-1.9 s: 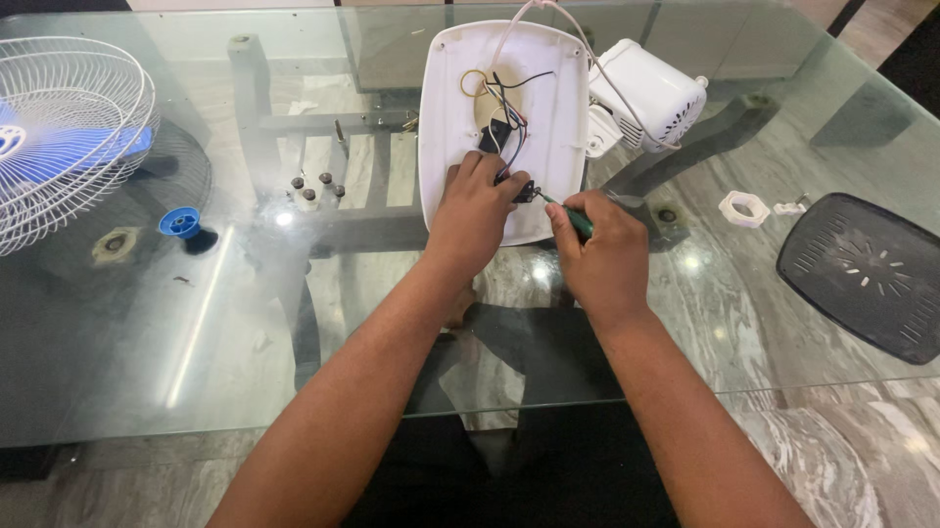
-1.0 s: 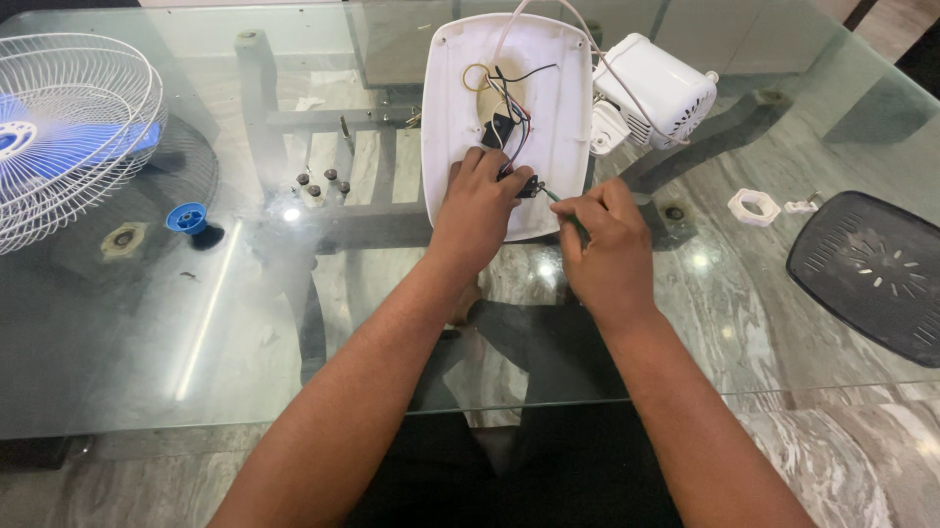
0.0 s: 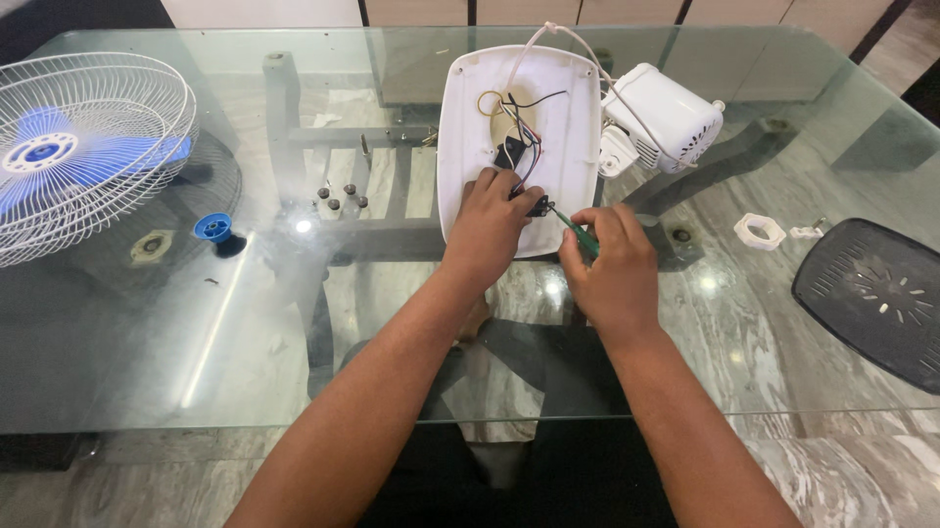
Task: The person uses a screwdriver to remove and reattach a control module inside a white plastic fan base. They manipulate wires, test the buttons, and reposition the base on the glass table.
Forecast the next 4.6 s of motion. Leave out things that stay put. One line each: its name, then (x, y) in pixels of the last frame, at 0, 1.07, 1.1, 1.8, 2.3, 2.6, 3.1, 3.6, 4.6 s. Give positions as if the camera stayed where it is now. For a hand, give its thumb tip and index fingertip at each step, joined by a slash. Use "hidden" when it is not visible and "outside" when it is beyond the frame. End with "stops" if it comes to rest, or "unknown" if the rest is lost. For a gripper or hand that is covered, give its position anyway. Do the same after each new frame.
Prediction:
green-handled screwdriver: (580, 236) (587, 237) (587, 236) (609, 225) (601, 198) (548, 226) (519, 230) (511, 224) (520, 232)
black switch module with blue buttons and wires: (532, 205) (531, 205) (533, 205) (534, 203) (518, 188) (505, 173) (476, 159) (501, 178) (508, 192)
left hand: (526, 223)/(540, 192) (527, 225)/(541, 191) (526, 224)/(541, 191) (530, 224)/(543, 192) (528, 205)/(526, 167) (514, 181)/(518, 153) (458, 136)/(492, 135) (502, 165)/(504, 161) (523, 184)/(515, 171)
right hand: (568, 235)/(579, 222) (575, 236)/(585, 224) (575, 237)/(586, 225) (597, 223)/(610, 216) (603, 228)/(573, 211) (538, 248)/(529, 233) (513, 259)/(507, 244) (506, 259)/(507, 248) (509, 266)/(509, 252)

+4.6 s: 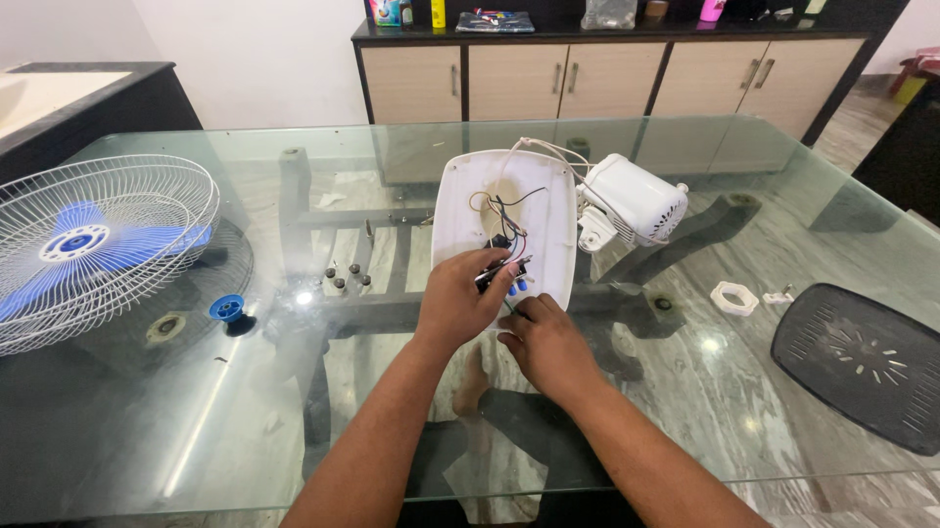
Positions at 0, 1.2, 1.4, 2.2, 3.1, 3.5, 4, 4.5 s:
green-handled screwdriver: (513, 308) (583, 291) (575, 283) (552, 287) (558, 295) stops
black switch module with blue buttons and wires: (499, 274) (515, 316) stops
small metal screw: hidden hidden (543, 302) (535, 299) (321, 249) (300, 288) stops
left hand: (513, 267)/(505, 255) (519, 284)/(515, 278) (536, 295)/(538, 294) (535, 295)/(537, 278) (331, 252)/(326, 243) (312, 285)/(311, 276) stops
right hand: (504, 340)/(503, 326) (560, 304)/(563, 294) (548, 304)/(558, 292) (542, 309)/(541, 294) stops

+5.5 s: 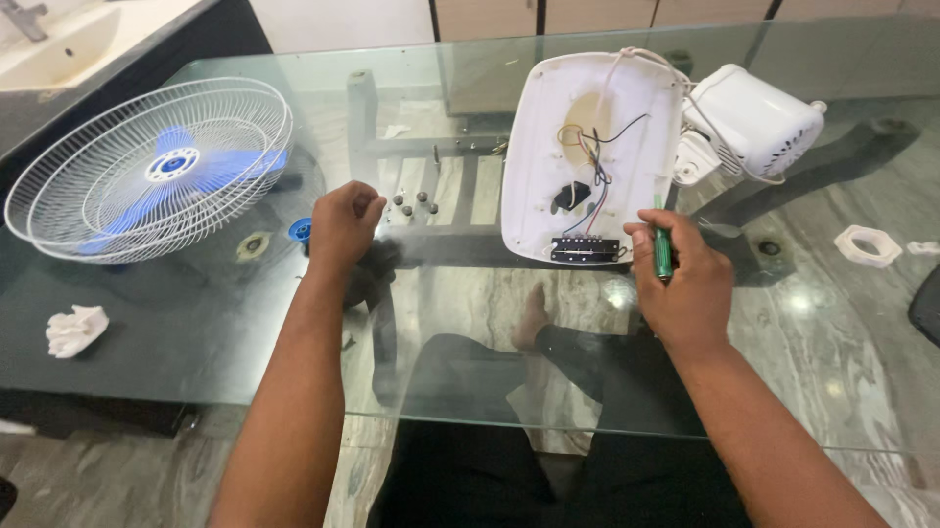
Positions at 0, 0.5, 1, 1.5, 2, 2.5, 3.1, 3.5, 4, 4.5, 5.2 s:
white plastic fan base: (593, 158) (593, 158) (585, 158) (578, 160) (580, 160) (584, 163) (586, 161) (589, 170) (606, 161) (619, 180) (621, 195)
green-handled screwdriver: (664, 241) (632, 222) (635, 222) (709, 228) (753, 250) (792, 253) (805, 242) (865, 251) (820, 263) (774, 237) (676, 235)
black switch module with blue buttons and wires: (586, 251) (583, 243) (583, 240) (620, 201) (650, 193) (684, 199) (707, 186) (774, 200) (756, 236) (722, 253) (660, 265)
left hand: (382, 203)/(373, 201) (442, 130)/(439, 135) (521, 172)/(524, 164) (519, 175)/(526, 172) (518, 175)/(523, 173) (520, 176)/(526, 163) (522, 175)/(527, 163) (522, 178)/(527, 160) (540, 220)/(541, 197) (533, 181)/(537, 178) (550, 202)/(549, 188)
right hand: (636, 233)/(644, 216) (591, 268)/(605, 207) (594, 263)/(600, 229) (630, 234)/(657, 212) (661, 227)/(699, 222) (703, 228)/(736, 223) (715, 219)/(753, 211) (792, 219)/(817, 210) (781, 252)/(794, 236) (684, 220)/(750, 199) (599, 269)/(657, 210)

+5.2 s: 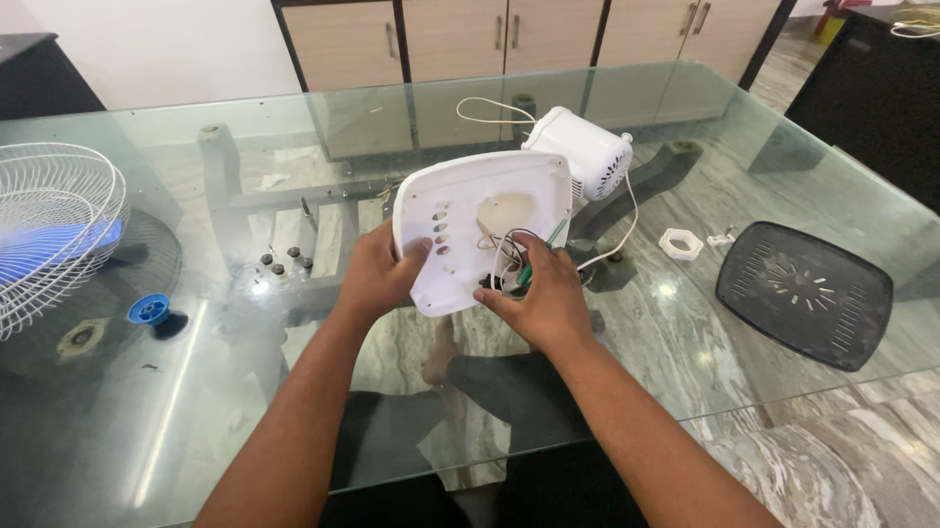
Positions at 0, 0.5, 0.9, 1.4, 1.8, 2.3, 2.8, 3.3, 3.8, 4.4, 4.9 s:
white plastic fan base: (480, 230) (449, 220) (446, 222) (446, 227) (444, 229) (481, 230) (477, 230) (458, 229) (466, 239) (441, 233) (440, 234)
green-handled screwdriver: (539, 257) (537, 278) (598, 238) (613, 232) (605, 232) (570, 230) (585, 227) (574, 231) (584, 232) (599, 236) (632, 250)
black switch module with blue buttons and wires: (529, 286) (581, 290) (623, 292) (631, 285) (630, 286) (611, 279) (610, 281) (609, 283) (592, 273) (573, 261) (578, 282)
left hand: (424, 244)/(422, 229) (379, 220)/(375, 203) (376, 220)/(371, 202) (373, 223)/(369, 201) (376, 226)/(376, 208) (412, 231)/(412, 217) (408, 231)/(405, 211) (388, 228)/(386, 211) (393, 232)/(395, 220) (363, 228)/(364, 214) (363, 227)/(364, 214)
right hand: (480, 298)/(520, 237) (509, 288)/(514, 257) (561, 276)/(561, 243) (548, 242)/(571, 245) (543, 247)/(566, 254) (516, 257)/(542, 256) (524, 245)/(547, 258) (521, 251)/(540, 256) (526, 250)/(543, 254) (551, 252)/(562, 230) (569, 258)/(591, 217)

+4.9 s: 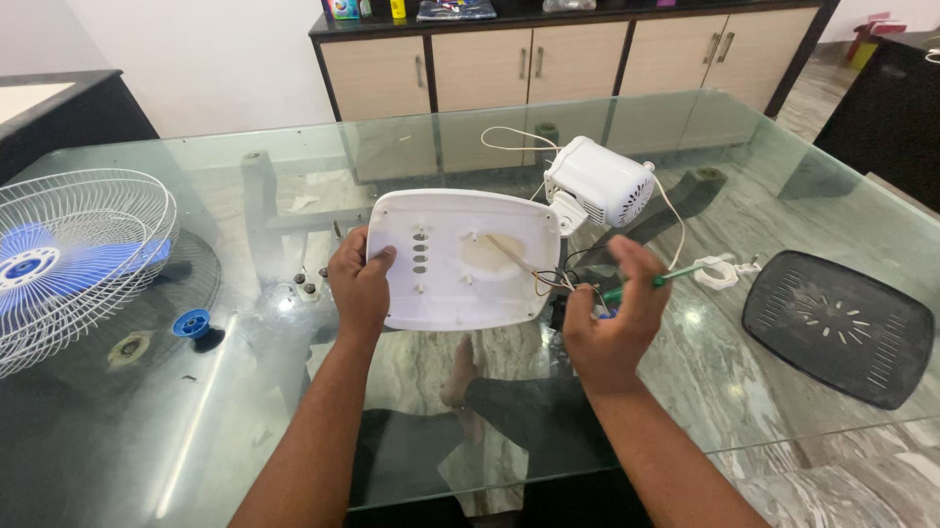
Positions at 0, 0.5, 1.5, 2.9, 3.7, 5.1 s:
white plastic fan base: (463, 260) (463, 259) (468, 263) (489, 254) (465, 248) (523, 261)
green-handled screwdriver: (655, 282) (603, 265) (615, 264) (630, 275) (853, 354) (852, 351)
black switch module with blue buttons and wires: (599, 311) (633, 318) (643, 322) (646, 329) (603, 309) (603, 309)
left hand: (388, 252)/(390, 239) (391, 252)/(391, 239) (402, 254)/(406, 242) (444, 280)/(437, 265) (413, 249)/(404, 242) (465, 289)/(478, 259)
right hand: (591, 287)/(614, 248) (540, 288)/(563, 278) (569, 273)/(572, 269) (574, 283)/(589, 263) (777, 355)/(806, 348) (811, 344)/(837, 339)

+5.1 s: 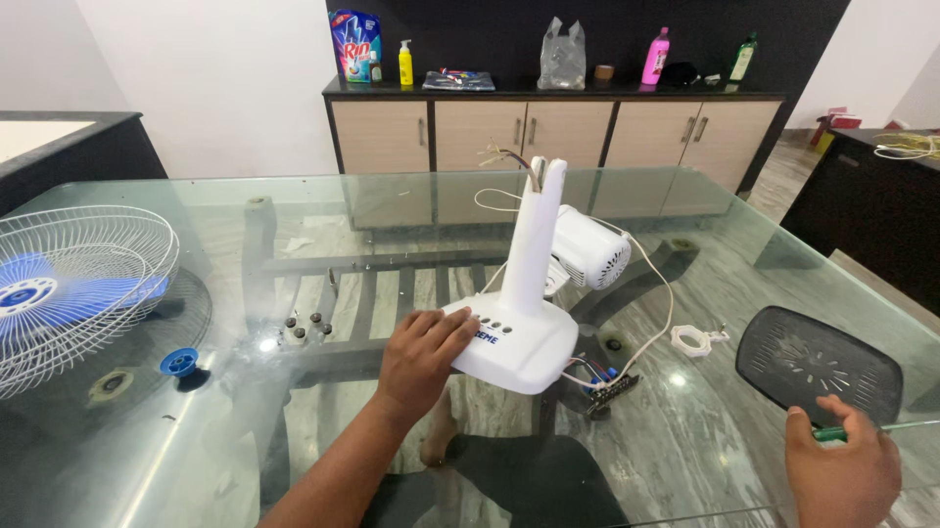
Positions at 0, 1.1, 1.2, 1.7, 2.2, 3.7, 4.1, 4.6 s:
white plastic fan base: (515, 324) (503, 314) (502, 315) (490, 323) (491, 327) (498, 332) (494, 331) (477, 301)
green-handled screwdriver: (840, 434) hidden hidden (707, 378) (733, 401) (731, 427) stops
black switch module with blue buttons and wires: (613, 390) (613, 390) (613, 390) (613, 390) (613, 390) (613, 390) (574, 367) (583, 376)
left hand: (458, 348)/(473, 319) (452, 379)/(450, 302) (453, 387)/(449, 303) (438, 409)/(436, 309) (439, 414)/(436, 315) (457, 405)/(463, 321) (460, 409)/(473, 329) (433, 317)/(428, 313)
right hand: (800, 425)/(825, 421) (710, 407)/(705, 381) (710, 410)/(703, 381) (710, 430)/(704, 382) (699, 424)/(711, 385) (578, 328)/(583, 326) (551, 372)/(558, 343) (586, 333)/(589, 329)

